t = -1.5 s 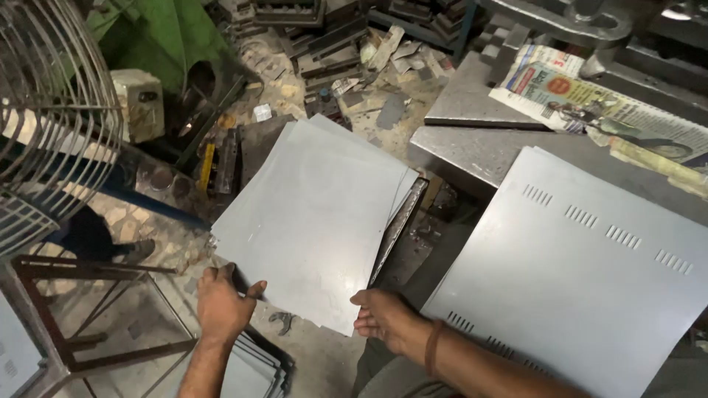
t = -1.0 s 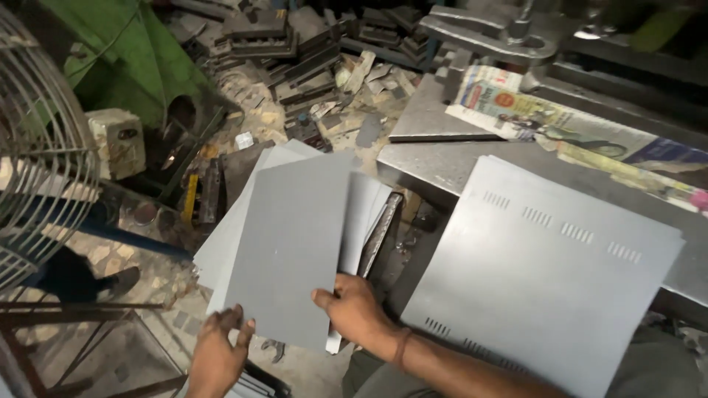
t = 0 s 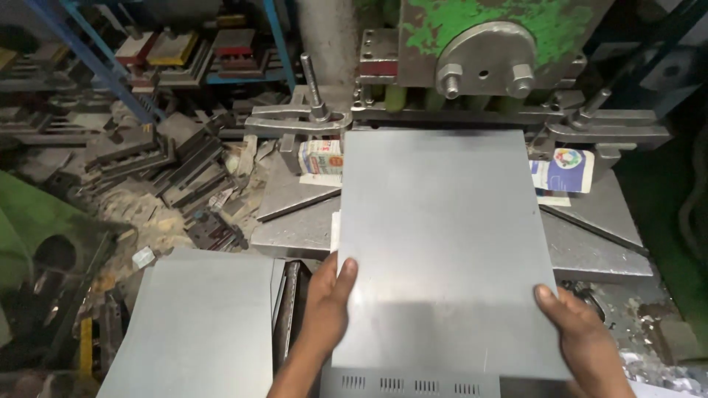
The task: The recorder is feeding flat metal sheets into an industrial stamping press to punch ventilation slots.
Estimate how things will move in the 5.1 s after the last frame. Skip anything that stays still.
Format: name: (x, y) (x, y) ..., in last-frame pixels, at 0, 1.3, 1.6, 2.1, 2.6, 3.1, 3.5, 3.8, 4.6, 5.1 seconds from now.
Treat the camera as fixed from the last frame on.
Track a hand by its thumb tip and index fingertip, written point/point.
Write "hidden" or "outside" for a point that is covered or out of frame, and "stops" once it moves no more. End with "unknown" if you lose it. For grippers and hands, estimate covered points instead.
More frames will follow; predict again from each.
grey metal sheet: (442, 249) (451, 202) (453, 199) (450, 206) (383, 284) (457, 222) (453, 198) (450, 198) (452, 196) (420, 307)
grey metal sheet: (199, 332) (199, 332) (199, 332) (199, 332) (199, 332) (199, 332) (199, 332) (199, 332) (199, 332) (304, 295)
left hand: (351, 264)/(361, 249) (364, 180)/(371, 177) (369, 177)/(376, 173) (371, 199)/(369, 191) (367, 210)/(392, 201) (380, 241)/(383, 223) (377, 185)/(381, 186) (375, 186)/(378, 185) (172, 284)/(142, 276) unknown
right hand: (546, 294)/(524, 291) (532, 204)/(527, 202) (532, 201)/(529, 201) (520, 220)/(516, 224) (424, 250)/(439, 235) (545, 218)/(536, 225) (533, 182)/(534, 187) (532, 180)/(535, 184) (540, 201)/(530, 193) (547, 308)/(547, 286)

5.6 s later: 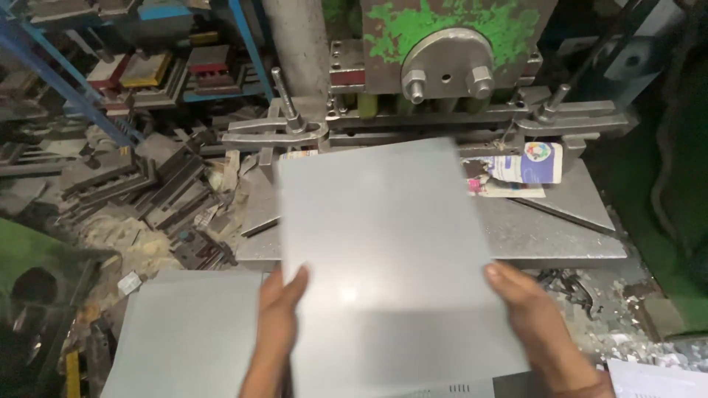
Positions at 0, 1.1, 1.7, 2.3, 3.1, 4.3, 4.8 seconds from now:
grey metal sheet: (393, 271) (457, 192) (449, 191) (424, 234) (439, 248) (443, 201) (428, 260)
left hand: (297, 278)/(304, 262) (359, 163)/(357, 164) (357, 160)/(358, 161) (335, 232)/(340, 211) (356, 250)/(350, 229) (362, 177)/(363, 172) (152, 394)/(114, 394)
right hand: (492, 269)/(482, 270) (509, 171)/(511, 179) (506, 171)/(508, 177) (501, 237)/(513, 240) (523, 242)/(504, 250) (509, 186)/(509, 192) unknown

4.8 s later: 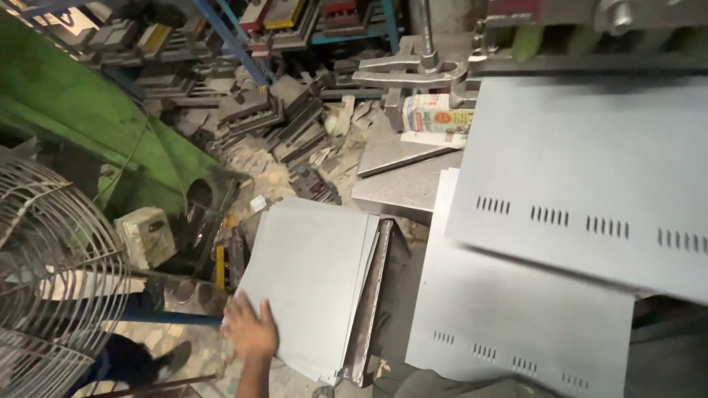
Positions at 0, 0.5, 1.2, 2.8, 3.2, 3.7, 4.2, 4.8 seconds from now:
grey metal sheet: (553, 240) (526, 283) stops
grey metal sheet: (304, 282) (295, 293) (299, 298) (294, 259) (563, 212) (569, 176) stops
left hand: (264, 303)/(238, 295) (265, 346)/(241, 337) (286, 355)/(256, 334) unknown

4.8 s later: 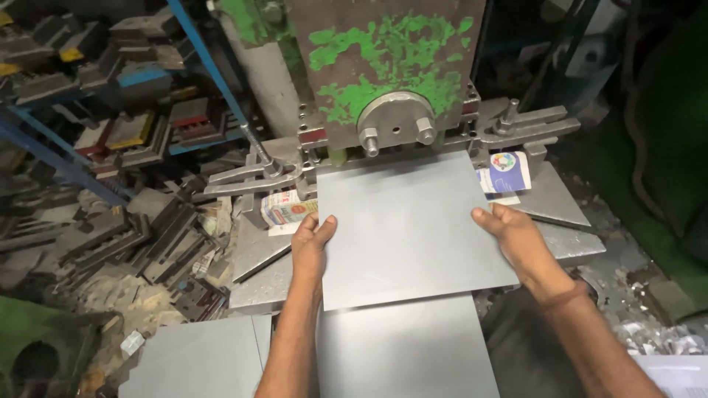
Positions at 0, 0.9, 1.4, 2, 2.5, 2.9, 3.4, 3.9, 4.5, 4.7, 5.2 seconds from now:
grey metal sheet: (409, 227) (407, 247) (407, 236) (409, 226) (412, 227) (404, 300) (392, 340) stops
grey metal sheet: (194, 363) (194, 363) (194, 363) (194, 363) (194, 363) outside outside outside outside outside (303, 361)
left hand: (332, 221)/(329, 218) (332, 280)/(309, 262) (326, 240)/(330, 229) (332, 217)/(340, 212) (226, 278)/(229, 262) outside outside outside outside outside outside
right hand: (472, 214)/(476, 220) (486, 250)/(470, 256) (480, 210)/(475, 212) (477, 193)/(465, 194) (479, 203)/(474, 204) (482, 314)/(476, 296) outside outside outside outside (409, 354)/(396, 340)

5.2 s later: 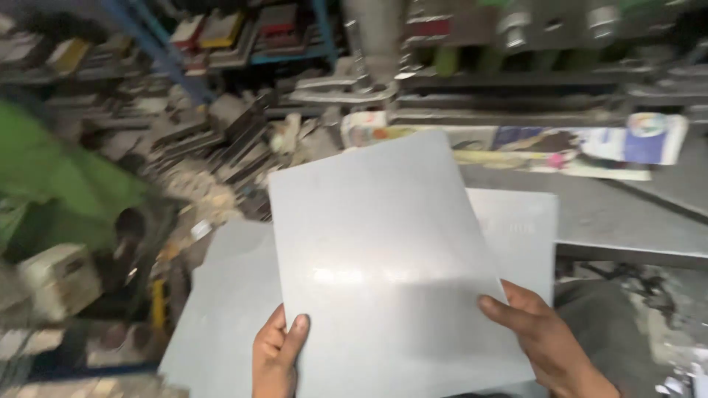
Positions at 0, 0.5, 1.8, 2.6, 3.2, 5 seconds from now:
grey metal sheet: (387, 276) (548, 173) (522, 194) (547, 198) (571, 144) (555, 243)
grey metal sheet: (227, 315) (227, 315) (227, 315) (227, 315) (227, 315) (324, 237)
left hand: (304, 322)/(314, 305) (421, 178)/(433, 176) (403, 203)/(408, 189) (419, 233)/(416, 213) (421, 142)/(427, 139) (262, 279)/(253, 277)
right hand: (485, 304)/(467, 288) (615, 218)/(593, 213) (588, 242)/(586, 237) (620, 230)/(608, 239) (606, 157)/(611, 163) (501, 262)/(472, 263)

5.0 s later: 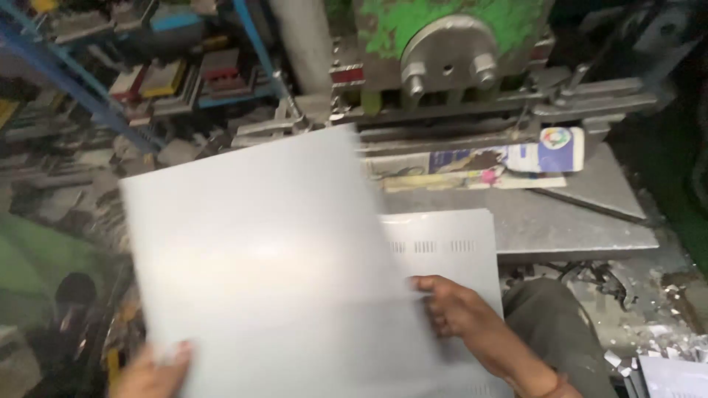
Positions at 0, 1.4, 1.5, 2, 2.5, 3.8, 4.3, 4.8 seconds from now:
grey metal sheet: (282, 282) (453, 194) (451, 193) (390, 279) (450, 218) (450, 191) (422, 299) (422, 299)
grey metal sheet: hidden (242, 277) (242, 277) (242, 277) (242, 277) (242, 277) (308, 256) (380, 234)
left hand: (223, 334)/(213, 332) (366, 172)/(371, 166) (367, 177)/(368, 170) (350, 213)/(362, 204) (367, 245)/(378, 247) (227, 275)/(216, 264) unknown
right hand: (450, 286)/(427, 290) (526, 172)/(526, 177) (526, 179)/(531, 188) (421, 232)/(418, 169) (536, 207)/(523, 215) (536, 180)/(521, 177) (541, 273)/(545, 253) (483, 253)/(478, 252)

